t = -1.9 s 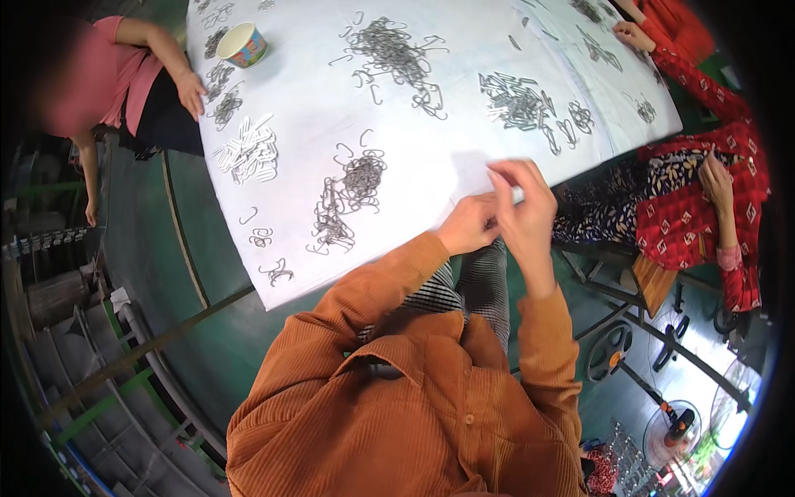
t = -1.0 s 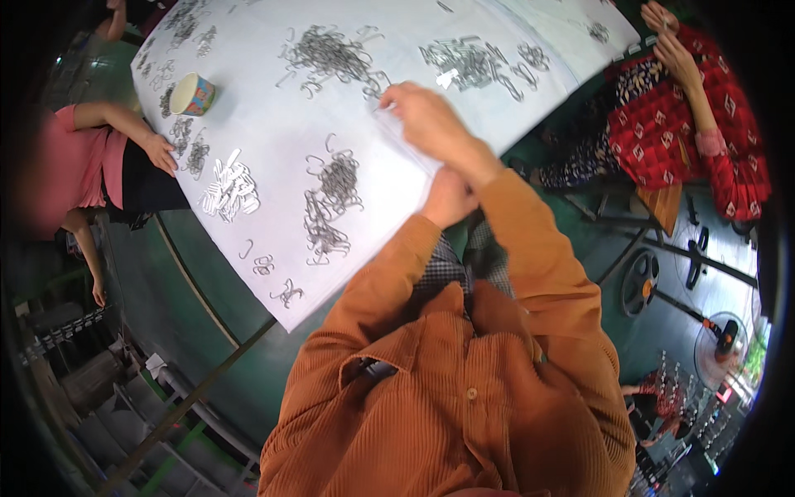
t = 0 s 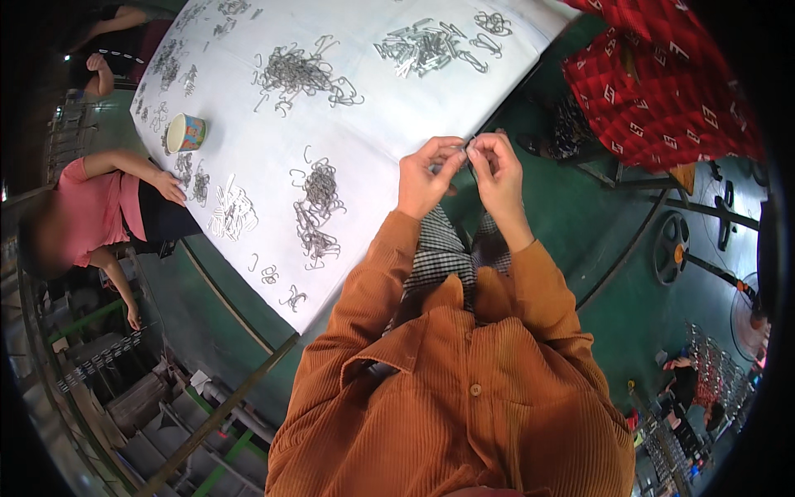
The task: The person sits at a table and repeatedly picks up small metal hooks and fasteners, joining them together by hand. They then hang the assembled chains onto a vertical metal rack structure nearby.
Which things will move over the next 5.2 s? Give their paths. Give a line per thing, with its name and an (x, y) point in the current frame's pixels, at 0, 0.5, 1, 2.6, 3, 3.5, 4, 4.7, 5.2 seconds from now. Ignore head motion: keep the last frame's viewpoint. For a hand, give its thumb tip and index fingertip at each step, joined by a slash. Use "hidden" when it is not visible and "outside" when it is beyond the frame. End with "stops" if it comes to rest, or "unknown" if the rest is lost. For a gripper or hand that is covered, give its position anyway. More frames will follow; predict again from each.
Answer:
wire hook: (467, 144) (484, 147) (487, 149) hidden hidden hidden hidden hidden hidden
flat metal clip: hidden (399, 62) (434, 97) hidden hidden hidden hidden (466, 139) (462, 137)
wire hook: hidden hidden hidden hidden hidden hidden (322, 77) (474, 129) (470, 124)
wire hook: hidden hidden hidden (340, 90) (356, 137) stops
left hand: (462, 157)/(460, 145) (398, 62)/(399, 56) (427, 95)/(427, 86) (475, 155)/(468, 137) (476, 155)/(471, 139) (477, 159)/(476, 144) (472, 155)/(465, 139) (462, 144)/(460, 133) (461, 142)/(457, 130)
right hand: (469, 150)/(472, 147) (492, 150)/(490, 148) (491, 152)/(493, 151) (358, 82)/(360, 79) (350, 86)/(354, 77) (337, 106)/(342, 101) (333, 73)/(326, 74) (476, 137)/(475, 134) (467, 131)/(472, 132)

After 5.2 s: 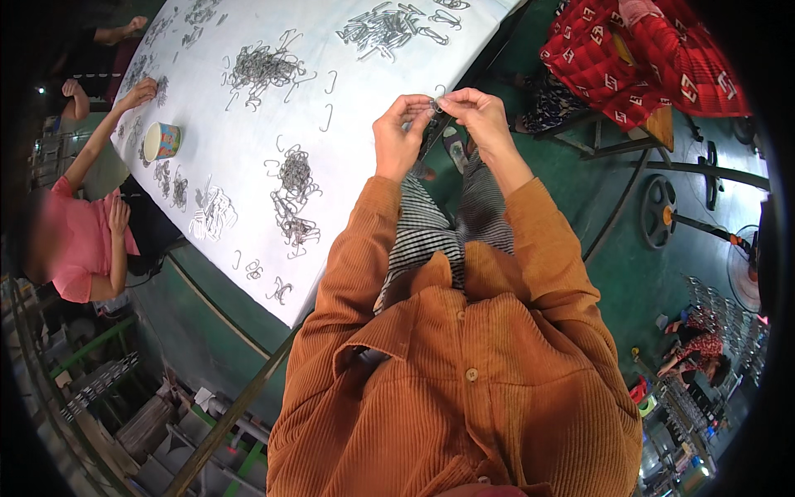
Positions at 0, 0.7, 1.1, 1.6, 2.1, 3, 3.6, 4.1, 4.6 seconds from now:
chain of hooks and metal clips: (436, 125) (486, 116) (686, 190) (679, 329) (699, 399) (716, 424) hidden (724, 369) (711, 356)
flat metal clip: (432, 108) (508, 97) (759, 218) hidden hidden hidden hidden hidden hidden
wire hook: (440, 94) (526, 76) hidden hidden hidden hidden hidden hidden hidden
left hand: (432, 113)/(427, 102) (432, 110)/(430, 91) (488, 82)/(500, 60) (468, 71)/(497, 47) (457, 70)/(496, 41) (452, 66)/(501, 36) (444, 67)/(487, 41) (436, 64)/(477, 44) (432, 67)/(471, 49)
right hand: (437, 101)/(443, 103) (527, 86)/(526, 78) unknown

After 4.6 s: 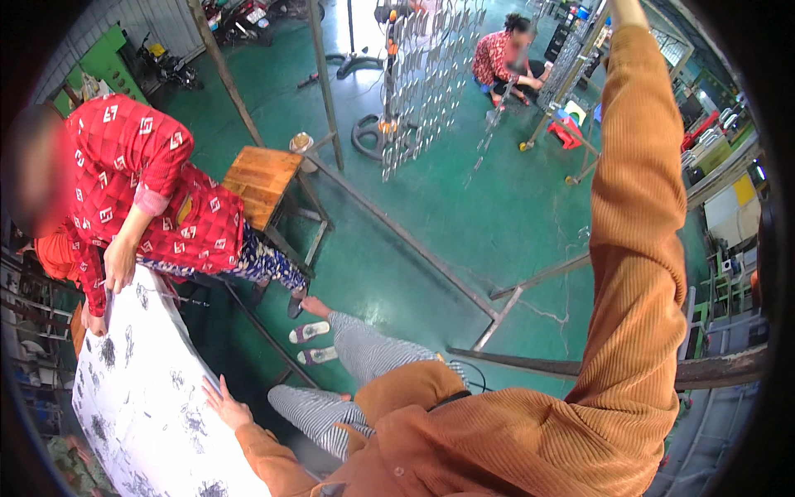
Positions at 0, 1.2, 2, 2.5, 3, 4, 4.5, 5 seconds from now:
chain of hooks and metal clips: (499, 112) (496, 120) (510, 108) (520, 99) hidden hidden hidden hidden
metal clip with wire hook: hidden (471, 176) (464, 170) (470, 166) (275, 347) (258, 386) (250, 407) (216, 370)
left hand: (234, 408)/(220, 376) (238, 410)/(230, 381) (235, 413)/(229, 388) (236, 409)/(230, 385) (295, 369)/(268, 356) (270, 397)/(264, 392) (260, 403)/(254, 400) (218, 377)/(215, 375)

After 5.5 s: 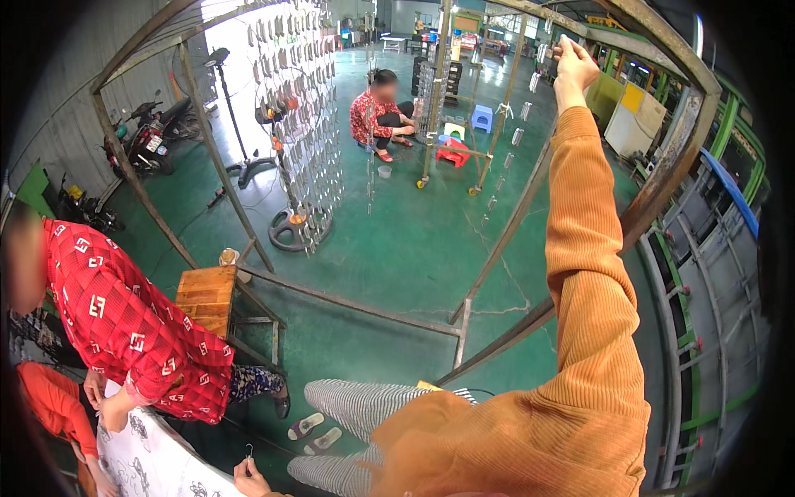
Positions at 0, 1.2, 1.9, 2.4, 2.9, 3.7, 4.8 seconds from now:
chain of hooks and metal clips: (523, 118) (520, 165) (419, 162) (381, 172) (380, 163) (373, 177) hidden
metal clip with wire hook: (250, 456) (262, 474) (263, 477) (267, 480) (267, 479) (264, 482) (254, 484)
left hand: (251, 458)/(245, 458) (261, 478)/(259, 478) (264, 481)/(263, 481) (267, 485)/(266, 485) (267, 484)/(266, 484) (266, 487)/(264, 487) (257, 486)/(252, 487)
right hand: (562, 36)/(561, 37) (538, 73)/(538, 78) (423, 52)/(425, 54) (367, 25)/(368, 31) (359, 21)/(359, 29) (358, 19)/(363, 23) (554, 46)/(556, 48)

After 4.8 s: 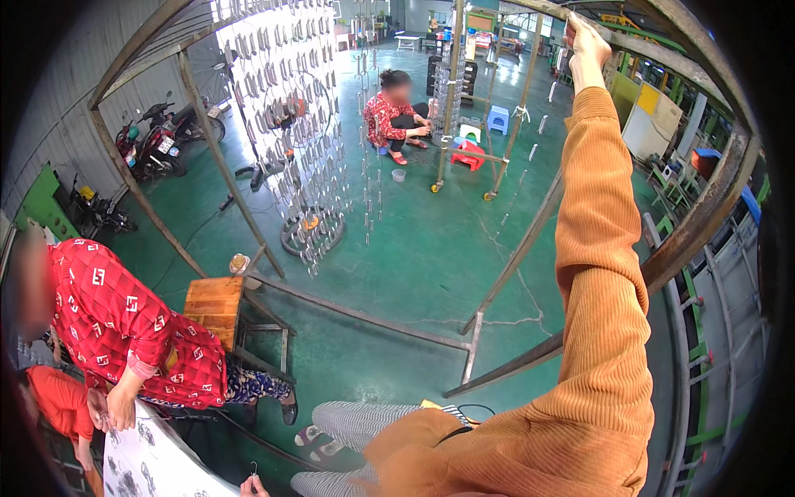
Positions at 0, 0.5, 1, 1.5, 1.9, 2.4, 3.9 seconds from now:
chain of hooks and metal clips: (540, 130) (549, 111) (504, 109) (434, 93) (380, 121) (360, 133) (353, 59)
metal clip with wire hook: (253, 472) (248, 465) (249, 453) (254, 456) (255, 460) (252, 466) (248, 468)
left hand: (256, 475)/(251, 476) (248, 468)/(244, 470) (248, 460)/(246, 461) (254, 462)/(251, 462) (255, 468)/(253, 468) (254, 473)/(252, 473) (250, 472)/(247, 472)
right hand: (570, 16)/(572, 19) outside (520, 14)/(520, 20) outside outside outside (396, 62)/(399, 62)

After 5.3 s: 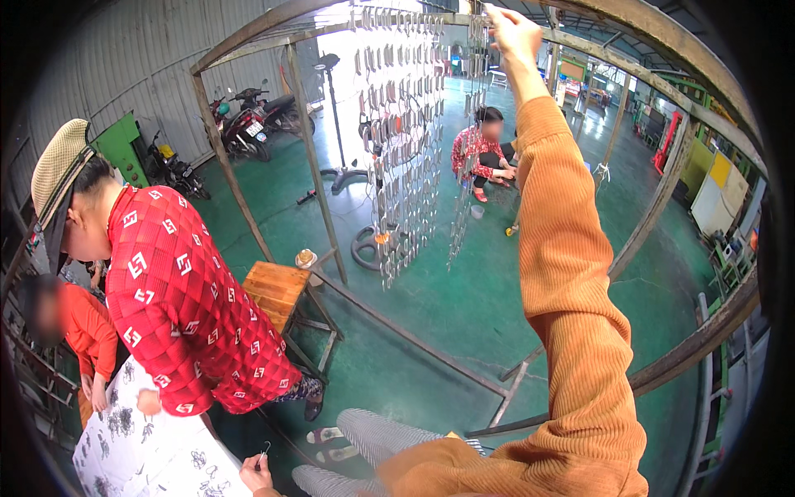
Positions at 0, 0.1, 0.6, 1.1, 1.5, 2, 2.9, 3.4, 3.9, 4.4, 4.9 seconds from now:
metal clip with wire hook: (265, 452) (262, 453) outside outside outside outside outside outside outside outside outside
left hand: (263, 457)/(260, 455) (261, 456)/(258, 454) outside outside outside outside outside outside outside outside outside
right hand: (491, 8)/(497, 11) (516, 19)/(518, 21) outside/(246, 494) outside outside outside outside outside outside outside outside

